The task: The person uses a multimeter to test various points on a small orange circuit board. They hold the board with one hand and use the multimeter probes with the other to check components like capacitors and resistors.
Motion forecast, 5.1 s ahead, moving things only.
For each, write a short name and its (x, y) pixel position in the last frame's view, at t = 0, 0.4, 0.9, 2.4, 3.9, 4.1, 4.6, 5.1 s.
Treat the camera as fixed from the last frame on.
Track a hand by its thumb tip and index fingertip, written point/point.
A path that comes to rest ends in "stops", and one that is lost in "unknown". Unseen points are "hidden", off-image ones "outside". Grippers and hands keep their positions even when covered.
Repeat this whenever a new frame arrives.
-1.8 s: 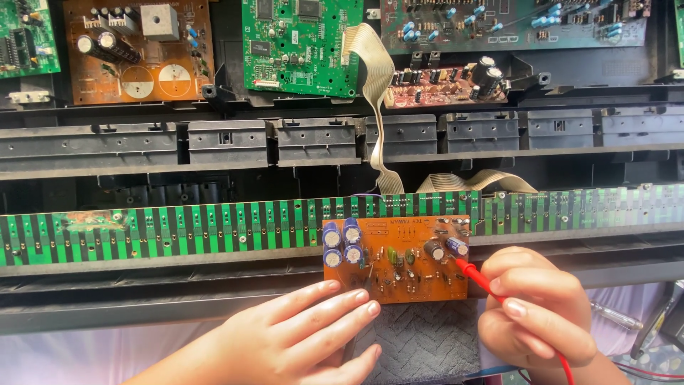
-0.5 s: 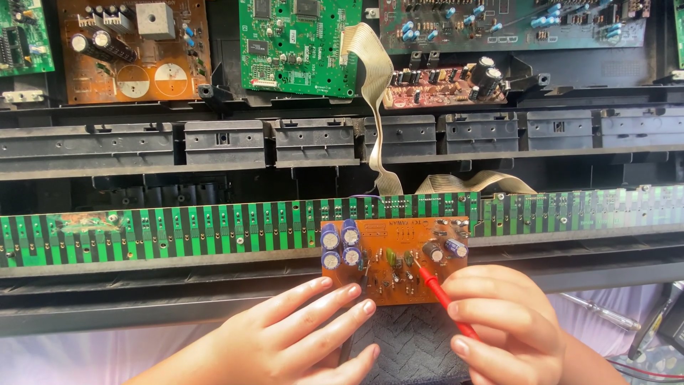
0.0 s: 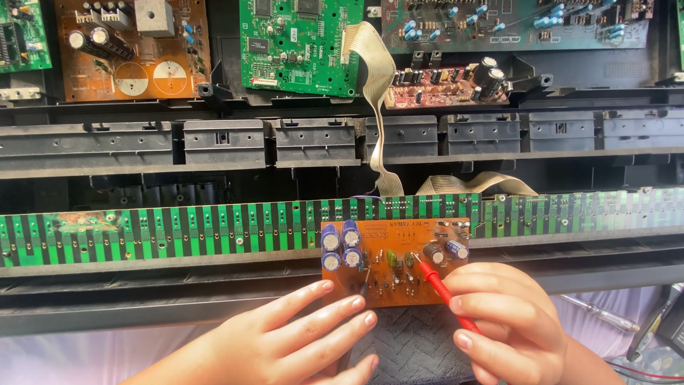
red multimeter probe: (448, 298) (444, 299) (447, 298) (477, 280) (492, 254) (490, 257) (501, 250) (514, 254)
black multimeter probe: (363, 291) (368, 284) (373, 288) (371, 282) (329, 294) stops
left hand: (350, 363)/(379, 363) (355, 361)/(377, 354) (365, 365)/(378, 356) (370, 363)/(382, 351) (334, 346)/(347, 342) (334, 346)/(347, 342) (346, 347)/(356, 346) (349, 342)/(361, 346)
right hand: (485, 378)/(463, 338) (478, 377)/(455, 335) (490, 377)/(468, 334) (518, 325)/(510, 306) (557, 309)/(525, 271) (554, 316)/(521, 277) (569, 310)/(533, 268) (588, 302)/(554, 264)

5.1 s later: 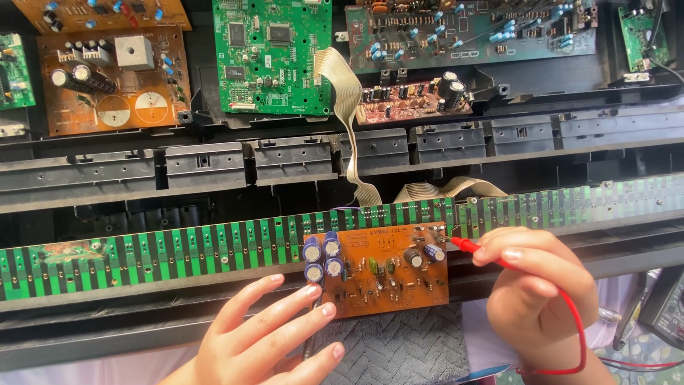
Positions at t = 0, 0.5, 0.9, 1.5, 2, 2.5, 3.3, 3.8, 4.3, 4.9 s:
red multimeter probe: (480, 251) (472, 256) (464, 246) (489, 251) (473, 256) (473, 269) (462, 282) (471, 284) (455, 287) (459, 288)
black multimeter probe: (316, 305) (318, 304) (318, 303) (319, 303) (318, 304) (319, 304) (344, 312) stops
left hand: (333, 350)/(344, 352) (336, 350)/(349, 353) (337, 350)/(350, 353) (335, 354)/(348, 350) (334, 351)/(351, 351) (338, 351)/(353, 352) (341, 376)/(352, 346) (338, 379)/(353, 346) (344, 378)/(354, 347) (343, 375)/(355, 356)
right hand: (546, 290)/(517, 258) (541, 311)/(505, 277) (537, 269)/(498, 247) (584, 289)/(537, 255) (533, 304)/(502, 272) (535, 309)/(498, 274) (514, 348)/(486, 305) (529, 362)/(498, 315) (522, 343)/(484, 305) (507, 337)/(487, 302)

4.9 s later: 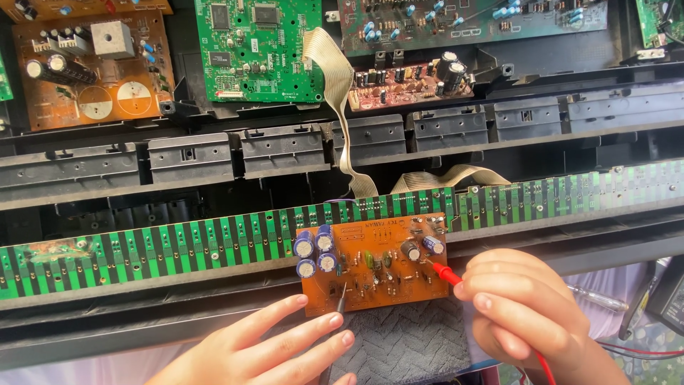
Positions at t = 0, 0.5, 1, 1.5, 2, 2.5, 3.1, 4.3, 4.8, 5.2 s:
red multimeter probe: (458, 283) (446, 289) (441, 296) (441, 293) (426, 307) (412, 320) (417, 320) (414, 310) (429, 319) (420, 305)
black multimeter probe: (341, 307) (340, 307) (340, 308) (341, 307) (344, 318) (345, 317) (350, 319) (348, 291) (348, 303) (351, 331)
left hand: (339, 373)/(351, 353) (339, 370)/(354, 355) (340, 371)/(357, 356) (341, 370)/(358, 355) (311, 375)/(352, 360) (321, 383)/(355, 379) outside/(361, 361) (344, 362)/(353, 357) (342, 380)/(355, 372) outside/(360, 378)
right hand: (509, 336)/(488, 298) (509, 336)/(478, 300) (506, 366)/(468, 323) (513, 352)/(475, 310) (489, 371)/(459, 338) (459, 378)/(442, 355) (463, 376)/(446, 351) outside/(443, 336) outside/(449, 330) outside/(455, 332)

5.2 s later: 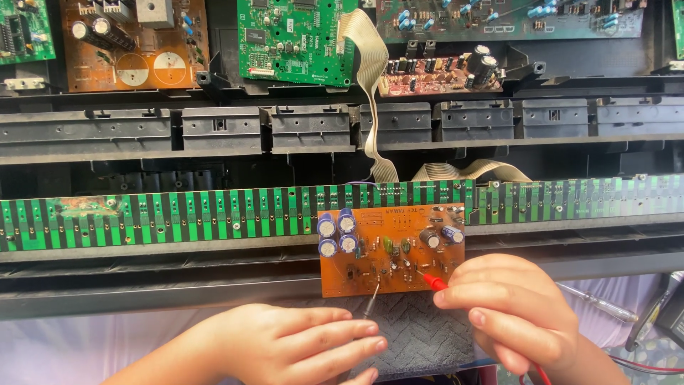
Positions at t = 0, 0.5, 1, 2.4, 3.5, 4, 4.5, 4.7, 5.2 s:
small orange circuit board with blue capacitors: (392, 250) (392, 250) (392, 250) (371, 248) (371, 249) (370, 237) stops
red multimeter probe: (442, 287) (451, 287) (451, 284) (483, 244) (464, 278) (459, 271) (455, 272) (454, 270) (453, 281)
black multimeter probe: (369, 310) (373, 322) (370, 313) (371, 305) (418, 310) (407, 287) (407, 282) (403, 279) (402, 279)
left hand: (366, 378)/(376, 355) (356, 382)/(381, 356) (371, 376)/(378, 348) (364, 371)/(365, 370) (405, 377)/(408, 352) (397, 351)/(405, 335) (404, 341)/(403, 331) (400, 336)/(400, 320) (398, 344)/(396, 339)
right hand: (519, 368)/(476, 315) (518, 364)/(481, 315) (518, 356)/(483, 310) (584, 289)/(532, 261) (554, 320)/(501, 289) (562, 330)/(503, 300) (555, 343)/(493, 309) (554, 340)/(492, 303) (533, 365)/(485, 319)

